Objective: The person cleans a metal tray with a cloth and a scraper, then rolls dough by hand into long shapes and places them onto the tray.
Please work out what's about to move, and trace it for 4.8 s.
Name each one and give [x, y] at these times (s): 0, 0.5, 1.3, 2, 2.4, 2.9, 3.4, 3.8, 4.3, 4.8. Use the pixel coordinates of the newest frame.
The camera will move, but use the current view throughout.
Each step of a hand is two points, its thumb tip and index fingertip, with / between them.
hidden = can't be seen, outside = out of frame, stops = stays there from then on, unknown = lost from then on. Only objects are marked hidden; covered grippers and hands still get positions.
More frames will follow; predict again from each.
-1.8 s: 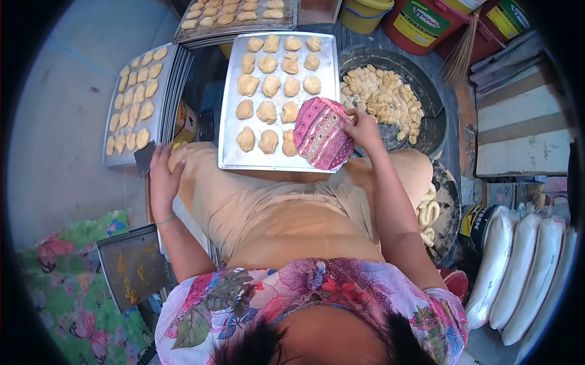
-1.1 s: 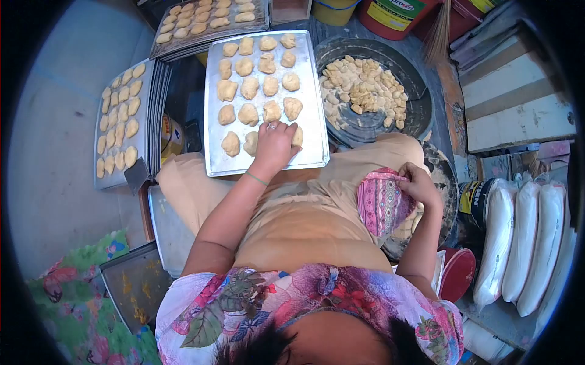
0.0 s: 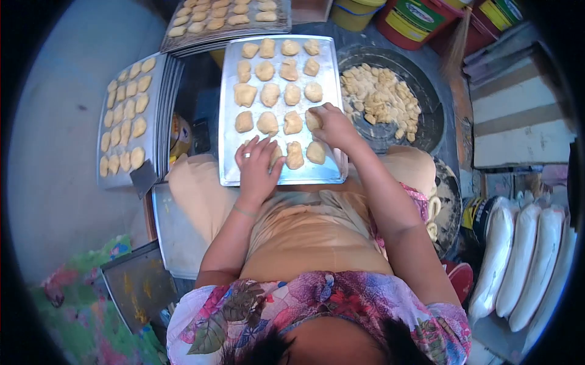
long dough rope: hidden hidden hidden [403, 182] [403, 182] [403, 182] [403, 182] [407, 185] [412, 192] [420, 179]
left hand: [283, 160]/[274, 144] [290, 165]/[291, 151] [312, 200]/[324, 188] [418, 187]/[425, 177] [404, 185]/[404, 182] [414, 180]/[414, 177] stops
right hand: [316, 133]/[312, 110] [391, 184]/[404, 159] [385, 189]/[402, 162] [421, 187]/[418, 188] [390, 224]/[390, 228] [411, 198]/[408, 195] [417, 186]/[422, 194] [400, 191]/[402, 192] [397, 213]/[398, 212] [390, 195]/[401, 194]

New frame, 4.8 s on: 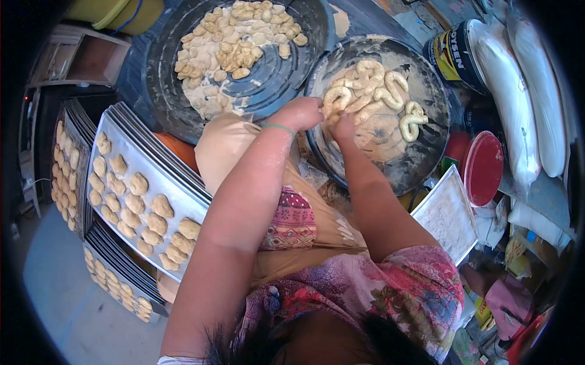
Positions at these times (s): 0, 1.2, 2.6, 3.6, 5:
long dough rope: [335, 99] [336, 137] [342, 115] [434, 243] [410, 250]
left hand: [323, 117]/[319, 105] [325, 117]/[318, 106] [329, 119]/[320, 110] [417, 208]/[411, 185] [367, 224]/[365, 209]
right hand: [331, 125]/[342, 112] [383, 88]/[382, 81] [346, 116]/[337, 114] [466, 228]/[461, 210] [424, 269]/[427, 266]

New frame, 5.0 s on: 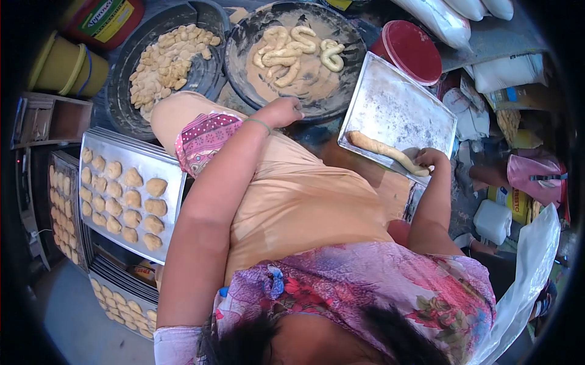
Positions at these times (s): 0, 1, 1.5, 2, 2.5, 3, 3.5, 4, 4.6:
long dough rope: [276, 37] [276, 37] [276, 37] [276, 37] [273, 38] [263, 18] [246, 54] [237, 37] [235, 40]
left hand: [303, 118]/[298, 111] [267, 55]/[268, 53] [230, 44]/[230, 43] [244, 39]/[244, 41] [244, 46]/[241, 49] [235, 53]/[231, 55] [240, 50]/[236, 56] [256, 49]/[251, 53] [251, 56]/[247, 58]
right hand: [413, 163]/[417, 161] [285, 87]/[291, 87] [242, 64]/[242, 67] [277, 39]/[286, 37] [265, 43]/[273, 40] [273, 16]/[268, 15] [255, 37]/[259, 35] [261, 58]/[265, 56] [275, 50]/[278, 39]

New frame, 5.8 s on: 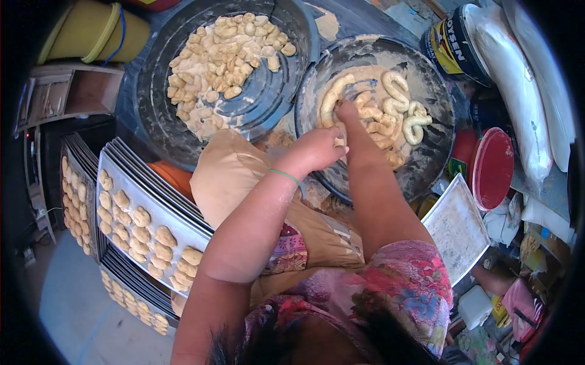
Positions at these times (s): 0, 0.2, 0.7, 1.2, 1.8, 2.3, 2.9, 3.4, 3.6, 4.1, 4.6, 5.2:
long dough rope: [328, 102] [327, 104] [323, 101] [340, 95] [332, 101] [333, 105] [333, 107] [338, 118] [341, 140] [343, 210] [353, 231] [442, 299]
left hand: [344, 150]/[336, 136] [343, 151]/[334, 138] [346, 150]/[337, 137] [346, 150]/[336, 138] [342, 149]/[334, 136] [339, 148]/[330, 135] [338, 151]/[328, 137] [333, 151]/[322, 137] [331, 150]/[316, 141] [297, 135]/[337, 135] [371, 223]/[375, 216] [377, 246]/[383, 237]
right hand: [337, 107]/[338, 104] [349, 90]/[346, 88] [319, 105]/[322, 96] [353, 95]/[357, 87] [324, 117]/[320, 111] [347, 131]/[352, 125] [327, 132]/[327, 133] [332, 133]/[334, 132] [347, 128]/[337, 129] [361, 239]/[354, 199] [326, 229]/[342, 184] [475, 288]/[484, 272]

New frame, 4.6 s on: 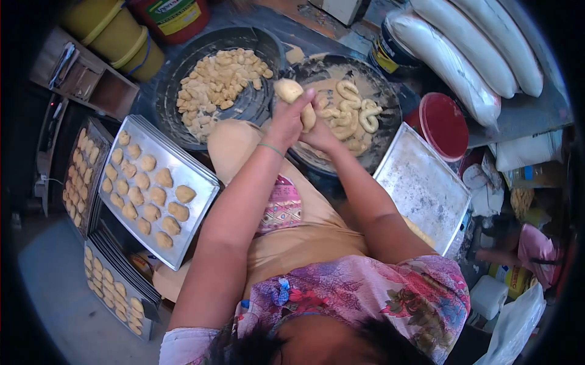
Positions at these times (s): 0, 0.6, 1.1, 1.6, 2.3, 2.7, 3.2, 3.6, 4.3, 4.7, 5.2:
long dough rope: [298, 99] [397, 144] [431, 223] [418, 214] [420, 218] [421, 219] [416, 215] [415, 215] [430, 221] stops
left hand: [305, 86]/[310, 92] [301, 74]/[307, 79] [414, 208]/[414, 201] [386, 202]/[388, 196] [370, 197]/[369, 189] [359, 194]/[359, 185] [354, 193]/[353, 184] [351, 191]/[351, 182] [355, 161]/[348, 144] [309, 94]/[301, 90] [309, 106]/[303, 101]
right hand: [289, 132]/[296, 103] [453, 184]/[453, 170] [469, 239]/[467, 233] [436, 235]/[442, 223] [445, 247]/[451, 249] [445, 247]/[452, 244] [438, 235]/[442, 234] [432, 224]/[436, 225] [410, 183]/[411, 176] [334, 83]/[333, 82] [294, 90]/[303, 86]

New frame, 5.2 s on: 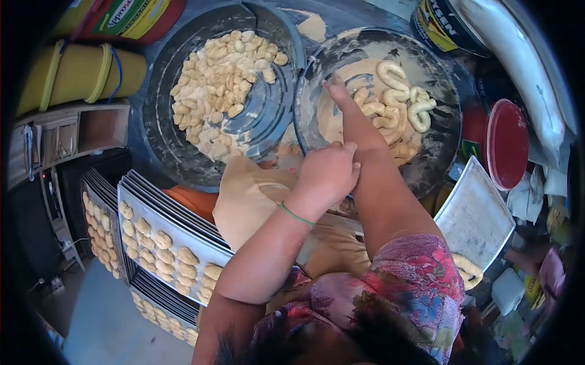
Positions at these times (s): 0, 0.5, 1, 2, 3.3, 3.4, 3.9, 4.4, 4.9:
long dough rope: [370, 107] [370, 107] [370, 107] [352, 112] [371, 66] [418, 58] [422, 109] [403, 143] [402, 157]
left hand: [356, 168]/[345, 151] [366, 161]/[353, 143] [369, 162]/[354, 144] [354, 163]/[344, 155] [359, 152]/[350, 125] [361, 169]/[354, 144] [404, 282]/[410, 258] [451, 297]/[463, 262] [479, 297]/[486, 270]
right hand: [321, 82]/[331, 72] [364, 172]/[366, 169] [394, 106]/[401, 103] [362, 162]/[359, 151] [413, 156]/[401, 133] [507, 199]/[495, 173] [480, 259]/[489, 231] [456, 254]/[462, 236] [426, 256]/[429, 237]

